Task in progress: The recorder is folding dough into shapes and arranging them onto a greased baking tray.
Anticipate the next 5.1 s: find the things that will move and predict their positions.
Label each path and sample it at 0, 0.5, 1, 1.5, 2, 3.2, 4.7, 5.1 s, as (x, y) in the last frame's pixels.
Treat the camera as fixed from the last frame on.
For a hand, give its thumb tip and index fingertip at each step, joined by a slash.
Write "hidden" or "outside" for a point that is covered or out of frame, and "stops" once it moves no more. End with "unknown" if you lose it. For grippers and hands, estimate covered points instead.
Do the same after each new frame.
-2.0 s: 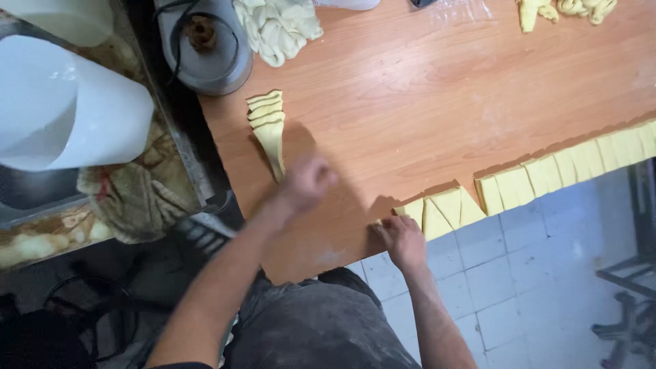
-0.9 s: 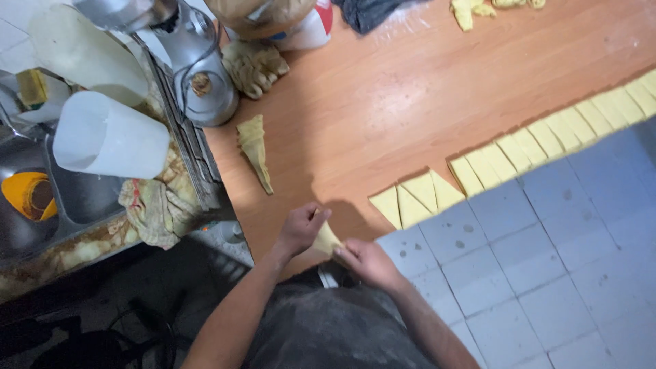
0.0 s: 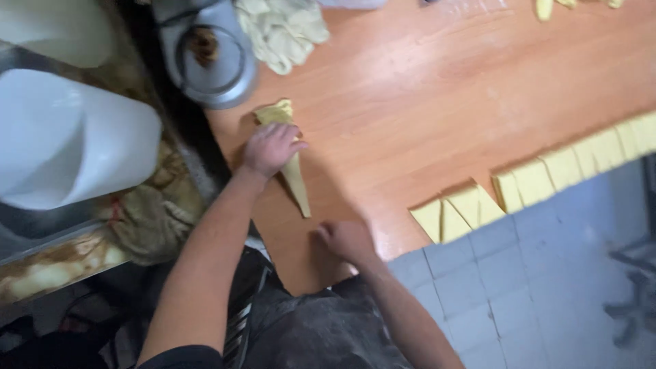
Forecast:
yellow dough triangle: (292, 174) (286, 161) (286, 161) (286, 161) hidden hidden hidden hidden
yellow dough triangle: (428, 218) (426, 219) (427, 264) (373, 265) (301, 190) (327, 184) hidden hidden
yellow dough triangle: hidden hidden (431, 215) (431, 215) (431, 215) (393, 256) (297, 188) (320, 208)
left hand: (305, 147)/(295, 136) (375, 238)/(373, 231) (443, 282)/(443, 266) (364, 229)/(357, 241) (313, 147)/(294, 151) (409, 242)/(410, 254) (312, 153)/(297, 151) (341, 166)/(325, 157)
right hand: (320, 225)/(325, 227) (439, 223)/(436, 215) (450, 271)/(447, 269) (403, 301)/(408, 299) (316, 237)/(315, 248) (439, 261)/(423, 267) (372, 228)/(378, 226) (461, 225)/(461, 238)

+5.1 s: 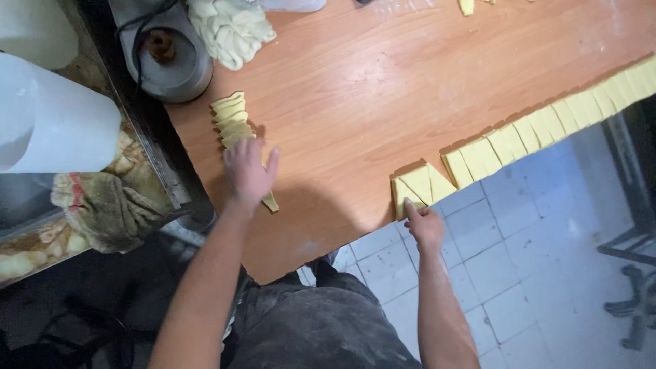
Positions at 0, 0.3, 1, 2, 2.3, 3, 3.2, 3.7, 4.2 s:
yellow dough triangle: (406, 198) (406, 201) (364, 253) (269, 202) (265, 197) (259, 188) stops
yellow dough triangle: hidden hidden (419, 182) (419, 182) (419, 182) (416, 204) (403, 229) (365, 256) (279, 226)
left hand: (281, 153)/(265, 146) (383, 246)/(381, 228) (366, 227)/(371, 241) (266, 158)/(250, 158) (272, 159)/(257, 153) (373, 239)/(368, 230) (400, 240)/(406, 223) (367, 232)/(370, 244) (267, 188)/(258, 193)
right hand: (408, 203)/(413, 217) (413, 214)/(420, 214) (379, 248)/(375, 261) (290, 237)/(289, 244) (292, 239)/(299, 243) (413, 206)/(419, 212) (403, 236)/(409, 229) (379, 250)/(372, 263) (309, 258)/(309, 262)

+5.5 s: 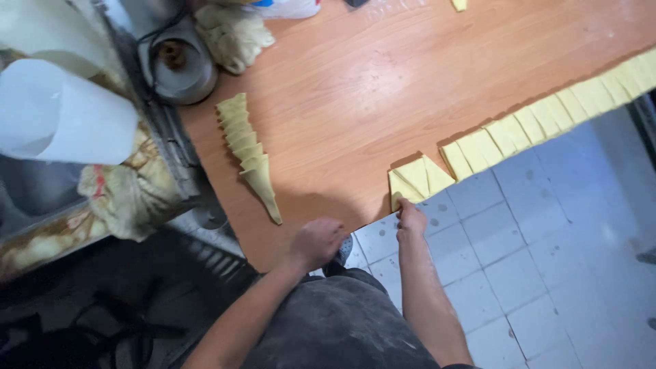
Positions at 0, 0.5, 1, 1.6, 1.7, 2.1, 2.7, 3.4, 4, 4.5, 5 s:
yellow dough triangle: (403, 191) (379, 232) (347, 236) (315, 247) (298, 236) (271, 241) (264, 226) (272, 207) (267, 195) stops
yellow dough triangle: hidden hidden (404, 201) (404, 201) (404, 201) (404, 201) (404, 201) (404, 201) (412, 198) (383, 192) (384, 227)
left hand: (343, 234)/(338, 227) (372, 217)/(371, 201) (337, 221)/(344, 216) (312, 213)/(318, 225) (290, 201)/(293, 220) (268, 200)/(265, 212) (248, 178)/(243, 195) (271, 159)/(259, 168) (300, 207)/(298, 195) (352, 247)/(352, 230) (388, 234)/(384, 223)
right hand: (400, 199)/(399, 210) (380, 220)/(386, 215) (358, 214)/(347, 224) (314, 223)/(316, 242) (291, 233)/(301, 241) (268, 254)/(270, 242) (274, 243)/(274, 253) (285, 255)/(284, 264) (412, 203)/(413, 209) (395, 195)/(395, 193) (402, 228)/(397, 216)

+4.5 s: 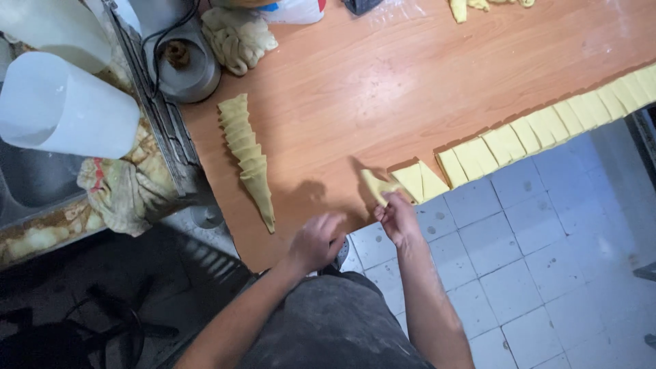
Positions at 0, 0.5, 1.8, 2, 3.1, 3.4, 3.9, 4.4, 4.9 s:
yellow dough triangle: (377, 188) (377, 222) (268, 208) (268, 211) (269, 204) stops
yellow dough triangle: hidden (414, 175) (414, 175) (414, 175) (427, 186) (404, 197) (342, 169) (266, 98) (273, 91)
left hand: (343, 240)/(344, 223) (379, 227)/(376, 217) (270, 161)/(260, 168) (277, 168)/(263, 169) (436, 199)/(429, 181) (407, 172)/(412, 185) (319, 128)/(316, 154) (275, 55)/(264, 64) (274, 60)/(267, 64)
right hand: (389, 190)/(388, 189) (393, 222)/(389, 210) (272, 243)/(271, 248) (267, 238)/(271, 250) (436, 188)/(439, 177) (423, 181)/(419, 196) (366, 182)/(375, 194) (288, 144)/(289, 159) (373, 160)/(378, 149)

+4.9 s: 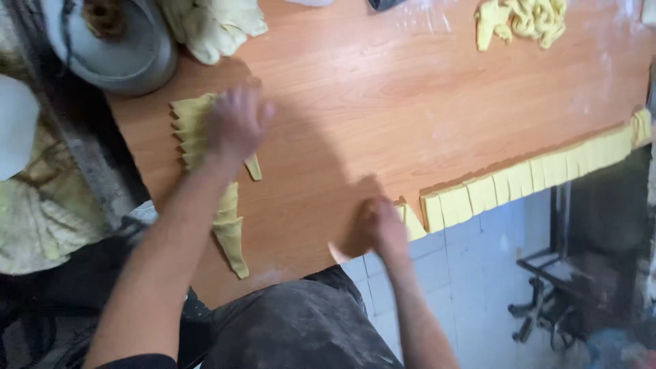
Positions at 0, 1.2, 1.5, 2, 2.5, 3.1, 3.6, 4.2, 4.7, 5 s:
yellow dough triangle: hidden (333, 240) (285, 207) (260, 151) (255, 128) (255, 128) (255, 128) (255, 128) hidden hidden
yellow dough triangle: hidden (404, 221) (404, 221) (404, 221) (396, 220) (419, 243) (370, 248) (272, 204) (282, 157) (266, 139)
left hand: (267, 100)/(256, 99) (332, 217)/(329, 232) (267, 151)/(266, 175) (276, 92)/(264, 87) (311, 186)/(302, 196) (437, 260)/(435, 243) (385, 238)/(386, 248) (257, 147)/(252, 172) (291, 119)/(303, 104) (302, 179)/(296, 178)
right hand: (367, 216)/(372, 203) (363, 281)/(370, 281) (321, 260)/(323, 261) (268, 196)/(264, 210) (405, 225)/(406, 207) (449, 266)/(452, 257) (399, 242)/(389, 264) (305, 259)/(303, 269) (296, 221)/(297, 223) (412, 222)/(410, 207)

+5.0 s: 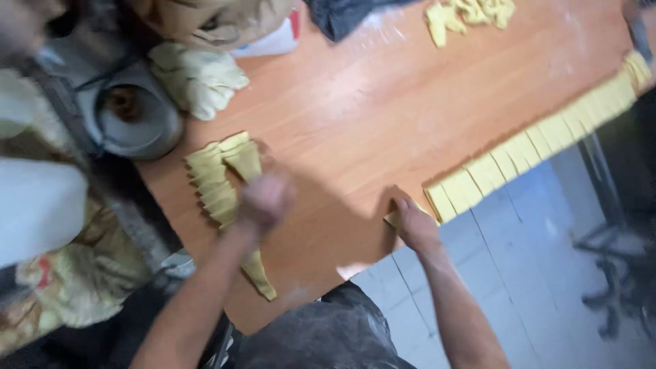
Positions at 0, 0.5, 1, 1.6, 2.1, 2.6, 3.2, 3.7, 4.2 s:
yellow dough triangle: (396, 218) (392, 251) (363, 246) (314, 246) (278, 184) (277, 190) (267, 175) stops
yellow dough triangle: hidden (428, 216) (428, 216) (428, 216) (428, 216) (428, 216) (422, 207) (431, 203) (410, 236)
left hand: (287, 185)/(283, 185) (413, 267)/(398, 253) (369, 243)/(366, 248) (310, 209)/(299, 229) (288, 143)/(272, 141) (280, 151)/(260, 133) (404, 280)/(394, 273) (430, 271)/(420, 261) (440, 252)/(427, 248)
right hand: (402, 211)/(398, 198) (405, 255)/(402, 249) (373, 262)/(371, 250) (343, 275)/(343, 282) (298, 235)/(294, 244) (388, 230)/(395, 223) (436, 232)/(431, 216) (452, 210)/(447, 201) (442, 232)/(429, 236)

